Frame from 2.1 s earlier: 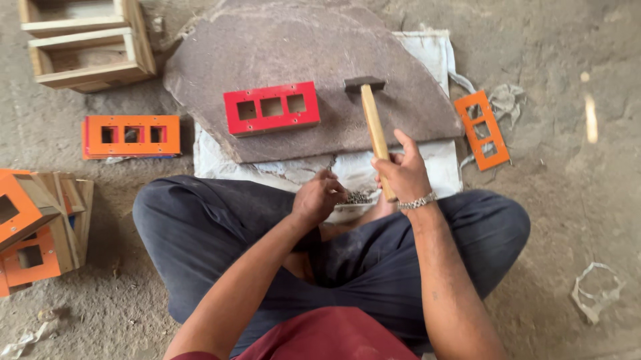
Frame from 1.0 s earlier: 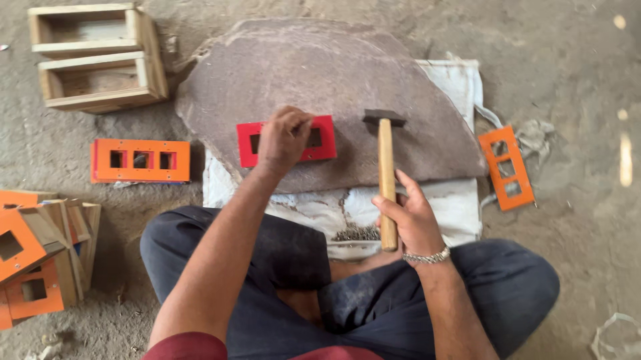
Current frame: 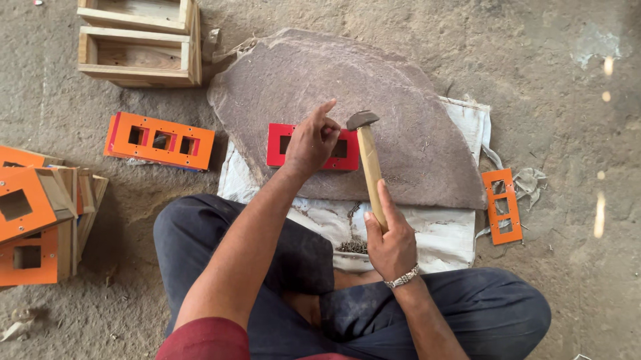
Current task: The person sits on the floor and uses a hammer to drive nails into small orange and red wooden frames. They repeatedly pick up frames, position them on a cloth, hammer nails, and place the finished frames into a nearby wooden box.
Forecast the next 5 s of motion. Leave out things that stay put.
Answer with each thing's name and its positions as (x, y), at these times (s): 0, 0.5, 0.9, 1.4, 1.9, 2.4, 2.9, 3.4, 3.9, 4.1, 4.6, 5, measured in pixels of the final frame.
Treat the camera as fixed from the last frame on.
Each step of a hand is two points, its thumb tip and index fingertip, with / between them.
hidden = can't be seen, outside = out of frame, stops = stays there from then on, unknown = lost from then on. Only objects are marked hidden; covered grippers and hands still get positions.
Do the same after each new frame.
wooden-handled hammer: (370, 165) (365, 168) (560, 154) (389, 166) (409, 199) (409, 197) (409, 198) (410, 197) (408, 197) (408, 196) (409, 194) (376, 180)
wooden box with red three-hole faceplate: (312, 147) (312, 147) (312, 147) (312, 147) (314, 151) (331, 150) stops
left hand: (337, 132)/(333, 101) (335, 135)/(327, 98) (324, 130)/(320, 95) (324, 128)/(321, 98) (280, 169)/(288, 109) (304, 179)/(308, 116) (352, 253)/(353, 248) (362, 250)/(354, 245) (317, 152)/(318, 153) (300, 125)/(304, 121) (309, 126)/(309, 122) (312, 128)/(314, 125)
right hand: (367, 213)/(383, 179) (363, 216)/(377, 182) (440, 214)/(485, 190) (376, 217)/(395, 184) (395, 220)/(417, 196) (398, 213)/(413, 191) (397, 214)/(412, 192) (398, 213)/(414, 190) (397, 213)/(414, 190) (397, 212)/(414, 190) (396, 214)/(416, 191) (369, 228)/(388, 192)

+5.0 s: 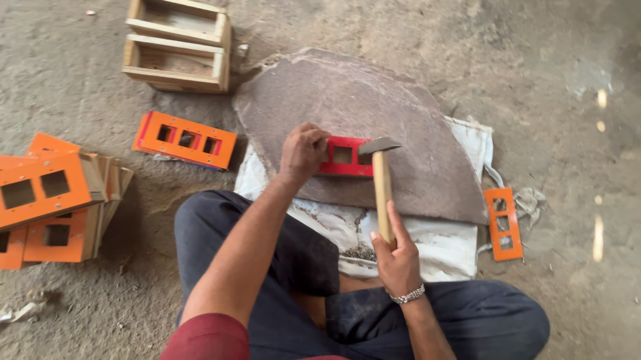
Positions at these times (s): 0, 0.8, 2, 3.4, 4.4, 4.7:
wooden-handled hammer: (383, 188) (354, 170) (352, 176) (406, 218) (404, 214) (390, 193)
wooden box with red three-hole faceplate: (343, 156) (343, 156) (343, 156) (322, 143) (340, 166) (339, 165)
left hand: (325, 138)/(328, 135) (324, 139)/(313, 120) (324, 142)/(311, 120) (335, 169)/(315, 133) (339, 188)/(332, 144) (342, 185)/(335, 148)
right hand: (374, 233)/(393, 200) (352, 214)/(362, 180) (352, 220)/(361, 187) (387, 241)/(415, 213) (389, 239)/(414, 209) (385, 242)/(403, 207)

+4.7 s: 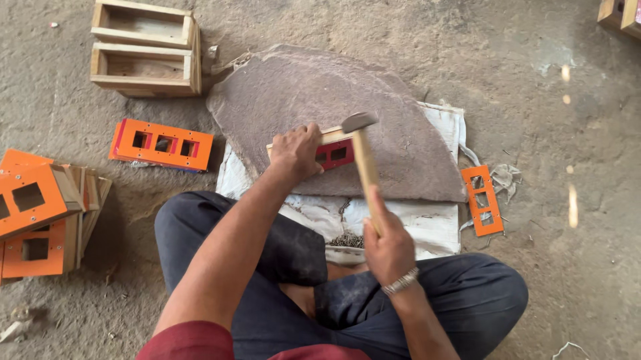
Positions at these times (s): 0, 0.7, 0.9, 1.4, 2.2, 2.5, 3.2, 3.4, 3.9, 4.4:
wooden-handled hammer: (367, 172) (357, 172) (366, 168) (386, 197) stops
wooden box with red three-hole faceplate: (317, 152) (317, 152) (317, 151) (306, 136) (307, 153) stops
left hand: (323, 172)/(313, 136) (323, 171)/(312, 138) (324, 169)/(314, 136) (313, 166)/(303, 123) (347, 246)/(349, 242) (349, 236)/(350, 236) (347, 221)/(346, 219) (336, 173)/(331, 174) (322, 133)/(324, 129) (329, 135)/(329, 133)
right hand: (367, 220)/(380, 184) (367, 218)/(375, 182) (365, 216)/(375, 178) (373, 222)/(393, 191) stops

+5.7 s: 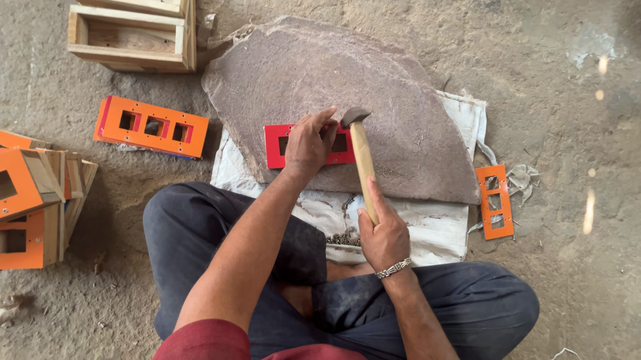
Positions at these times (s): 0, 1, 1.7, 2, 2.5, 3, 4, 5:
wooden-handled hammer: (364, 165) (402, 169) (386, 186) (373, 182) (343, 185) (335, 190) (395, 197) (394, 196)
wooden box with red three-hole faceplate: (309, 145) (309, 145) (313, 144) (341, 145) (344, 150) (344, 150) (326, 136) (326, 136)
left hand: (334, 126)/(333, 108) (321, 125)/(321, 112) (284, 163)/(271, 116) (305, 167)/(297, 132) (315, 162)/(294, 126) (316, 165)/(295, 127) (349, 243)/(347, 241) (345, 228)/(344, 226)
right hand: (359, 212)/(373, 176) (375, 214)/(395, 187) (366, 223)/(393, 194) (361, 229)/(382, 196) (346, 238)/(355, 198) (347, 239)/(354, 199) (379, 217)/(403, 192) (378, 217)/(403, 192)

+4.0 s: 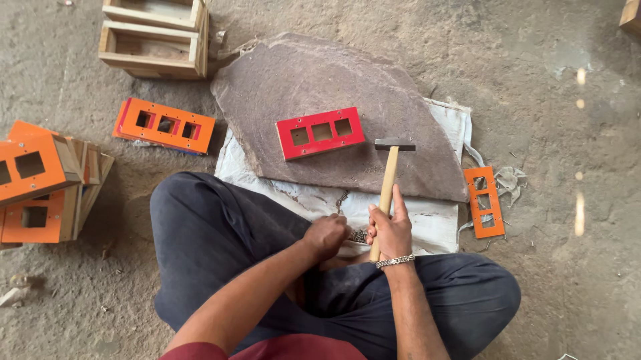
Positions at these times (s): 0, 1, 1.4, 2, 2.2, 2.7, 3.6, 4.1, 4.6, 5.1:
wooden-handled hammer: (387, 190) (386, 190) (385, 188) (386, 188) (385, 180) (334, 158) (333, 148) (334, 141) (320, 154) (345, 149)
left hand: (345, 240)/(344, 238) (341, 224)/(340, 223) (299, 128)/(300, 125) (299, 120)/(301, 118) (300, 122)/(303, 118) (299, 122)/(296, 106) (300, 122)/(285, 102) (294, 123)/(277, 95) (289, 120)/(278, 99) (289, 117)/(281, 99)
right hand: (371, 208)/(395, 187) (370, 208)/(394, 187) (369, 208)/(393, 186) (369, 210)/(395, 187) (367, 211)/(393, 183) (334, 203)/(343, 169) (332, 192)/(338, 157) (337, 185)/(349, 147) (328, 192)/(332, 159) (342, 193)/(355, 161)

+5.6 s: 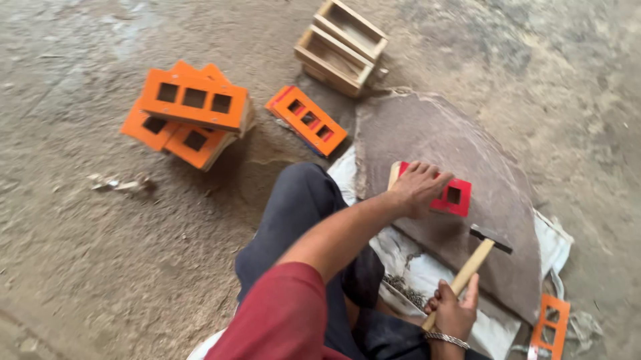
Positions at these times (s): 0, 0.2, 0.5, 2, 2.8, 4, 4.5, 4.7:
wooden-handled hammer: (466, 275) (464, 273) (461, 273) (453, 271) (452, 269) (444, 236) (432, 232) (466, 248)
wooden box with red three-hole faceplate: (433, 190) (411, 158) (218, 152) (153, 131) stops
plain open wooden box: (333, 61) (333, 61) (333, 61) (379, 133) (409, 186) (433, 197) (436, 200) (428, 189)
left hand: (426, 208)/(452, 176) (385, 173)/(421, 145) (224, 175)/(229, 124) (368, 150)/(380, 146) (395, 192)/(408, 174) (398, 200)/(399, 179) (401, 204)/(397, 187) (421, 171)/(403, 126)
right hand: (440, 283)/(474, 274) (439, 281)/(474, 274) (437, 282)/(471, 273) (430, 280)/(461, 273) (427, 281)/(462, 270) (419, 288)/(455, 264) (410, 274)/(447, 252) (435, 268)/(474, 255)

